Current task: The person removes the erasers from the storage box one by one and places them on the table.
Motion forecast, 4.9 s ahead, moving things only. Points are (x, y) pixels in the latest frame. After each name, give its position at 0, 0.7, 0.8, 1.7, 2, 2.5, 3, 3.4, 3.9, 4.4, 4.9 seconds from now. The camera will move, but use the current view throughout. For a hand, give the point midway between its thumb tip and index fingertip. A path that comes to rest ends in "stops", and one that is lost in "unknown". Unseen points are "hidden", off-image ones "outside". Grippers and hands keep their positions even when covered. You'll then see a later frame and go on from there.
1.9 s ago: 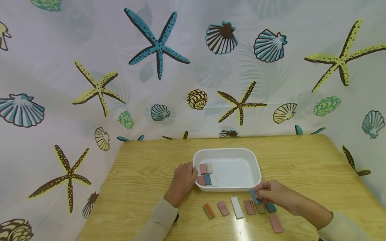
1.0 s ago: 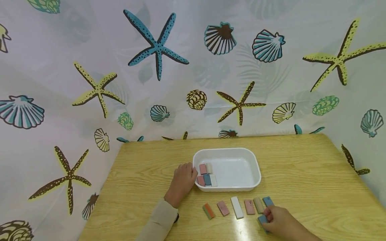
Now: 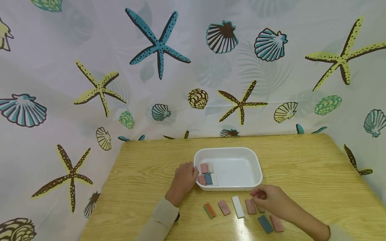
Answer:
white eraser: (215, 179) (215, 179) (215, 179) (215, 179) (215, 181) (214, 179) (213, 177) (213, 176) (213, 175) (214, 173) (221, 169)
right hand: (249, 195) (230, 173) (229, 173) (217, 176) (215, 176) (214, 175) (214, 175) (214, 175) (214, 174) (214, 168) (221, 164)

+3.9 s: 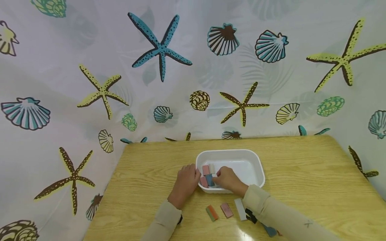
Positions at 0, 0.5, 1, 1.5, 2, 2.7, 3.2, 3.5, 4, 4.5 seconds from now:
white eraser: (215, 177) (216, 175) (223, 170) (232, 179) (246, 197) (258, 217) (259, 228) (257, 228) stops
right hand: (216, 175) (216, 170) (223, 166) (232, 173) (245, 189) (257, 209) (257, 219) (255, 220) (251, 222) (246, 200)

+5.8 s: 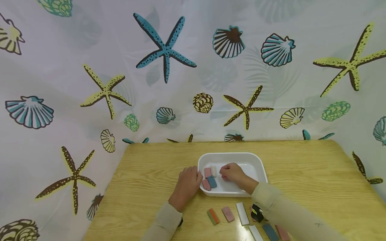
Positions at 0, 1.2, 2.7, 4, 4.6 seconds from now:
cream eraser: (213, 171) (212, 171) (239, 176) (241, 233) (239, 232)
right hand: (220, 169) (213, 166) (240, 171) (242, 226) (237, 225)

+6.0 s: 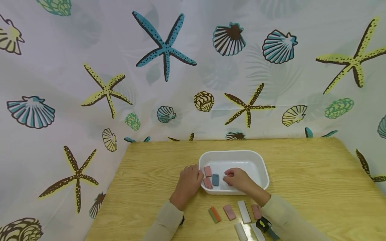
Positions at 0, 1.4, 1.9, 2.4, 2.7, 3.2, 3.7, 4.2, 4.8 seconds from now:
blue eraser: (215, 180) (212, 179) (213, 177) (219, 171) (219, 174) (221, 194) (247, 204) (277, 211) (296, 224)
right hand: (224, 174) (212, 175) (213, 174) (218, 166) (219, 168) (221, 186) (244, 197) (273, 204) (289, 216)

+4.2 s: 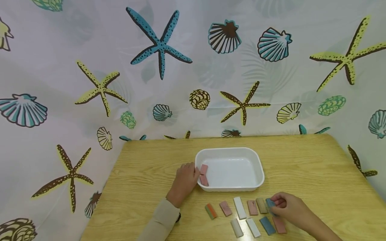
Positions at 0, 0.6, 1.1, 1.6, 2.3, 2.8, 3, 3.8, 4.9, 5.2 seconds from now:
blue eraser: (272, 207) (290, 219) (289, 224) (291, 218) stops
pink eraser: (204, 180) (204, 180) (204, 180) (204, 180) (204, 180) (204, 180) (204, 180) (203, 175) (218, 171) (223, 176)
right hand: (268, 201) (284, 212) (282, 217) (280, 209) (235, 169) (218, 172) (213, 173) (206, 174) (219, 165) (223, 170)

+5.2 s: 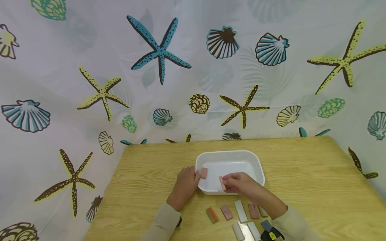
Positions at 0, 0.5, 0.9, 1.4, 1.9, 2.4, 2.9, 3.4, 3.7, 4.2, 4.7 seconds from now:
pink eraser: (223, 183) (232, 204) (226, 226) (218, 229) (216, 232) stops
right hand: (223, 178) (231, 196) (225, 216) (216, 223) (217, 227) (217, 227) (217, 199) (218, 169) (213, 167) (208, 168) (203, 168)

